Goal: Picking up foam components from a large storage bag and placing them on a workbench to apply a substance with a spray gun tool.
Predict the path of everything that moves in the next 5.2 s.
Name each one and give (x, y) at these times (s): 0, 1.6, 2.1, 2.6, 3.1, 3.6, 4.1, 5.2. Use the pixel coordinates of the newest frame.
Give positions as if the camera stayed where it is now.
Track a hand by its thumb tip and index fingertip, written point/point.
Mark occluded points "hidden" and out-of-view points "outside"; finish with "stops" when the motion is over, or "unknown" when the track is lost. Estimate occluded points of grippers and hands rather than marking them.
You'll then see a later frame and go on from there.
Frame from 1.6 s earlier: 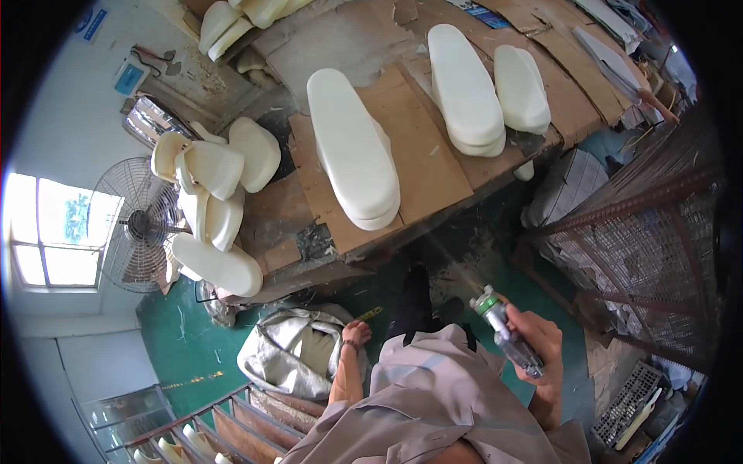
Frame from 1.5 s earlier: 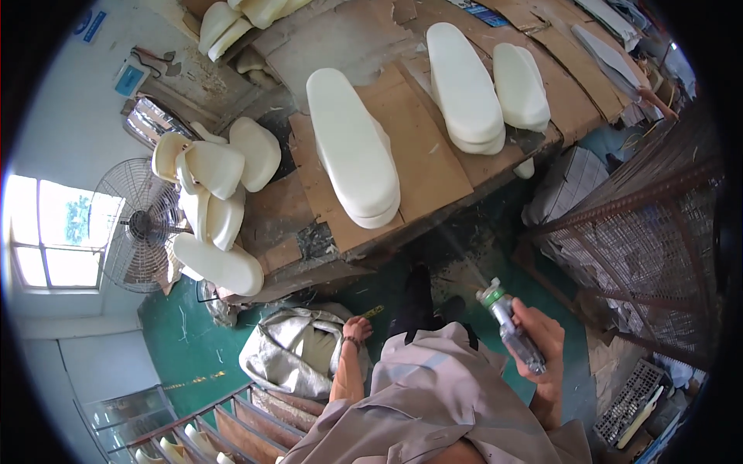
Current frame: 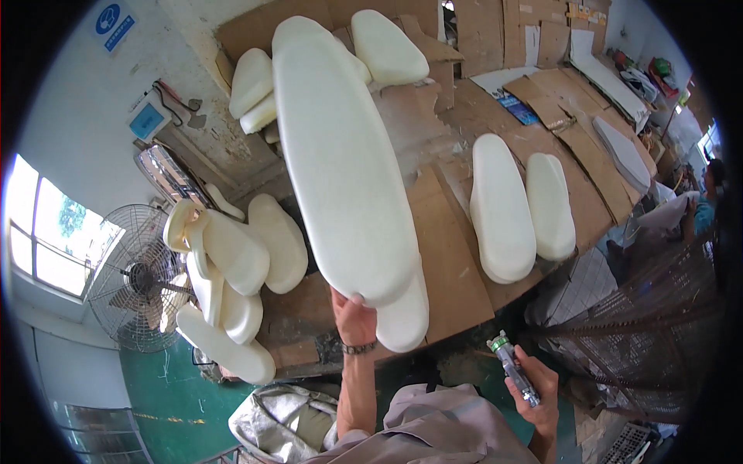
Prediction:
metal spray gun with green collar: (513, 369) (511, 444) outside outside (531, 443) (528, 386) (530, 387) (499, 453)
white foam seat pad: (342, 162) (505, 262) stops
white foam seat pad: (404, 316) (404, 316) (404, 316) (404, 316) (404, 316) (432, 226) (506, 192) (511, 194)
left hand: (358, 295)/(343, 264) (375, 423)/(376, 419) (390, 417)/(388, 414) (389, 384)/(386, 377) (389, 338)/(385, 330) (412, 287)/(401, 266) (503, 248)/(494, 235) (429, 355)/(428, 351)
right hand: (511, 379)/(519, 348) (509, 450)/(516, 429) outside/(521, 457) outside (526, 449)/(539, 427) (523, 415)/(537, 366) (524, 405)/(542, 367) outside/(505, 435)

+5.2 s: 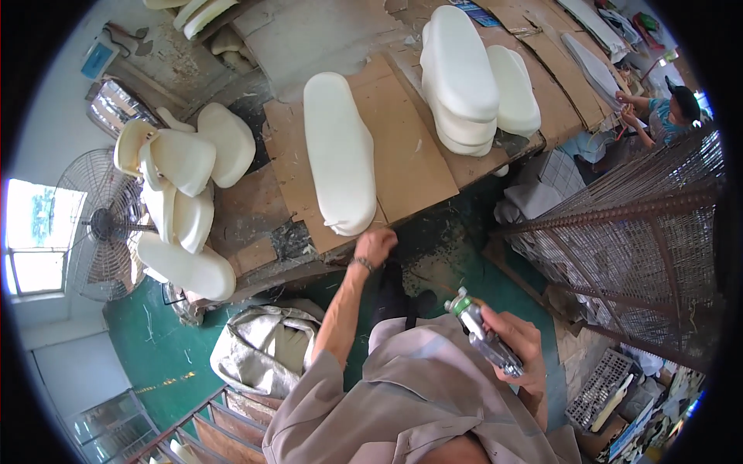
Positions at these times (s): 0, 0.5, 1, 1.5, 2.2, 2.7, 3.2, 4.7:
metal spray gun with green collar: (483, 333) (490, 360) (451, 377) (471, 379) (504, 373) (494, 261) (477, 228) (388, 116)
white foam seat pad: (339, 153) (339, 153) (339, 153) (339, 153) (339, 153) (342, 146) (378, 24) (389, 29)
left hand: (389, 239)/(388, 236) (354, 316)/(353, 314) (351, 303)/(351, 300) (351, 318)/(351, 317) (335, 237)/(329, 232) (338, 215)/(329, 198) (364, 73)/(353, 62) (407, 367)/(407, 367)
right hand: (483, 357)/(486, 305) (485, 371)/(497, 330) (460, 385)/(469, 352) (472, 393)/(475, 364) (512, 375)/(512, 348) (496, 289)/(503, 246) (478, 276)/(484, 216) (384, 162)/(379, 141)

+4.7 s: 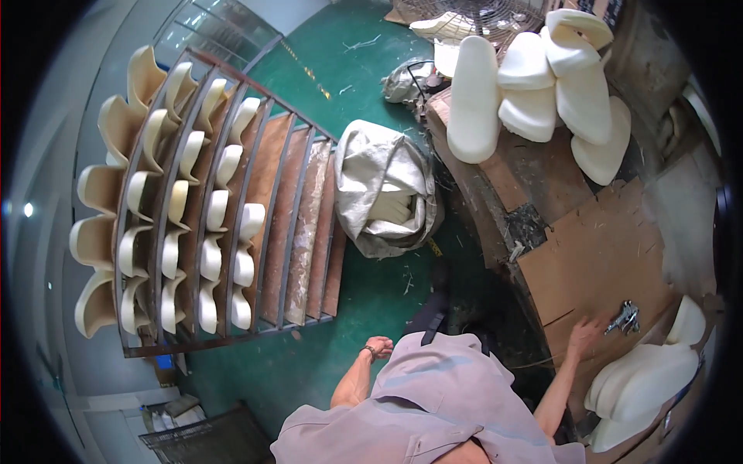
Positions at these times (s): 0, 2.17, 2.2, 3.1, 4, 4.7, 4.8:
large woven storage bag: (387, 188) (361, 160) (361, 161) (375, 178) stops
nested stack of white foam pads: (391, 209) (391, 209) (391, 209) (391, 177) stops
left hand: (391, 339)/(390, 337) (333, 143)/(326, 141) (336, 144)/(328, 140) (379, 183)/(371, 188) stops
right hand: (587, 315)/(605, 310) (391, 131)/(393, 124) (391, 133)/(393, 126) (398, 142)/(398, 140) (388, 137)/(389, 134) (397, 136)/(399, 134) (396, 139)/(400, 137)

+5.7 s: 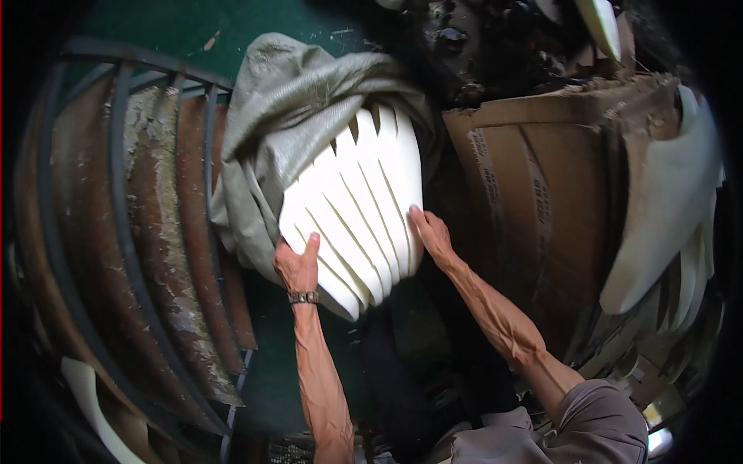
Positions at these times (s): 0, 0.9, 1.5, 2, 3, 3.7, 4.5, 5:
nested stack of white foam pads: (354, 209) hidden outside (603, 457) (655, 413) (650, 401) (639, 395) (641, 399)
yellow-stained foam seat pad: hidden hidden hidden hidden (657, 405) (651, 394) (645, 391) (642, 395)
left hand: (314, 236)/(298, 229) outside outside/(612, 451) (627, 420)/(646, 386) (648, 371)/(647, 339) (664, 361)/(656, 338) (637, 383)/(645, 347) (632, 383)/(639, 356)
right hand: (416, 207)/(419, 216) (603, 383)/(562, 365) (632, 425)/(632, 400) (611, 443)/(608, 426) (640, 432)/(629, 425) (634, 402)/(630, 389) (598, 384)/(594, 368) (576, 371)/(577, 370)

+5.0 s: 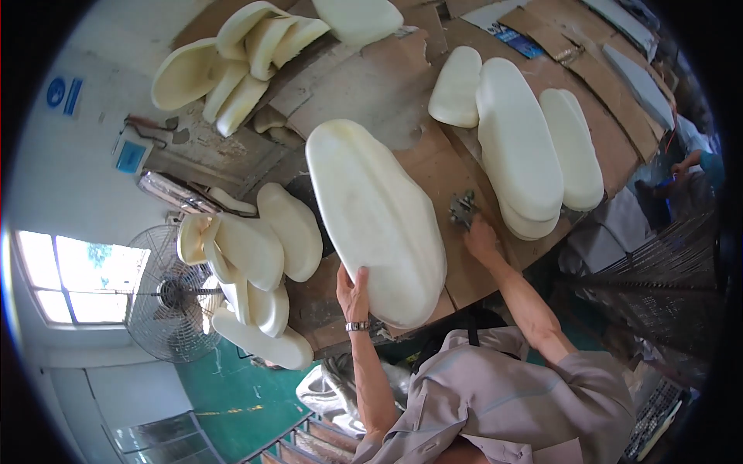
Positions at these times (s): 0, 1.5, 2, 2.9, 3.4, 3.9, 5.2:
metal spray gun with green collar: (464, 211) (454, 409) (456, 433) outside outside (534, 463) (480, 428)
yellow-stained foam seat pad: (371, 224) (356, 239) (349, 235) (361, 231) (361, 231) (361, 231) (261, 237)
left hand: (365, 266)/(348, 258) (394, 280)/(372, 273) (390, 297)/(384, 291) (411, 366)/(414, 372) (416, 364)/(416, 365) (394, 340)/(395, 333) (297, 294)/(278, 279)
right hand: (468, 233)/(475, 220) (460, 416)/(458, 405) (469, 425)/(474, 402) outside/(509, 446) (526, 455)/(532, 440) (547, 454)/(546, 439) (494, 422)/(495, 399)

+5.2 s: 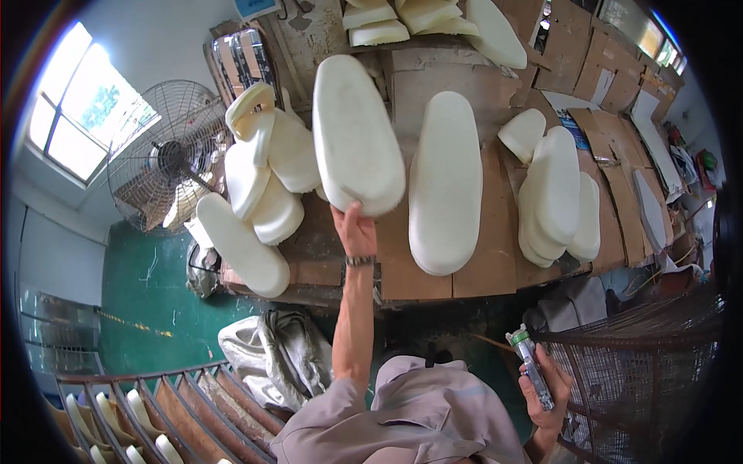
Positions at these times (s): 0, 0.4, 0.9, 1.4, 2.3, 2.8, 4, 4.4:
metal spray gun with green collar: (531, 367) (513, 358) (530, 350) (552, 359) (545, 406) (542, 418) (491, 358) (498, 356)
yellow-stained foam seat pad: (358, 137) (332, 116) (338, 133) stops
white foam seat pad: (446, 182) (446, 182) (446, 182) (446, 182) (446, 182) (446, 182) (192, 196) (219, 192)
left hand: (359, 203)/(340, 184) (338, 141)/(323, 140) (334, 154)/(325, 155) (366, 278)/(364, 275) (388, 310)/(386, 306) (413, 260)/(410, 252) (222, 249)/(213, 237) (215, 230)/(217, 223)
right hand: (524, 378)/(539, 346) (509, 369)/(523, 337) (522, 360)/(542, 328) (545, 369)/(565, 338) (543, 412)/(557, 388) (539, 426)/(551, 400) (491, 367)/(495, 336) (496, 365)/(502, 333)

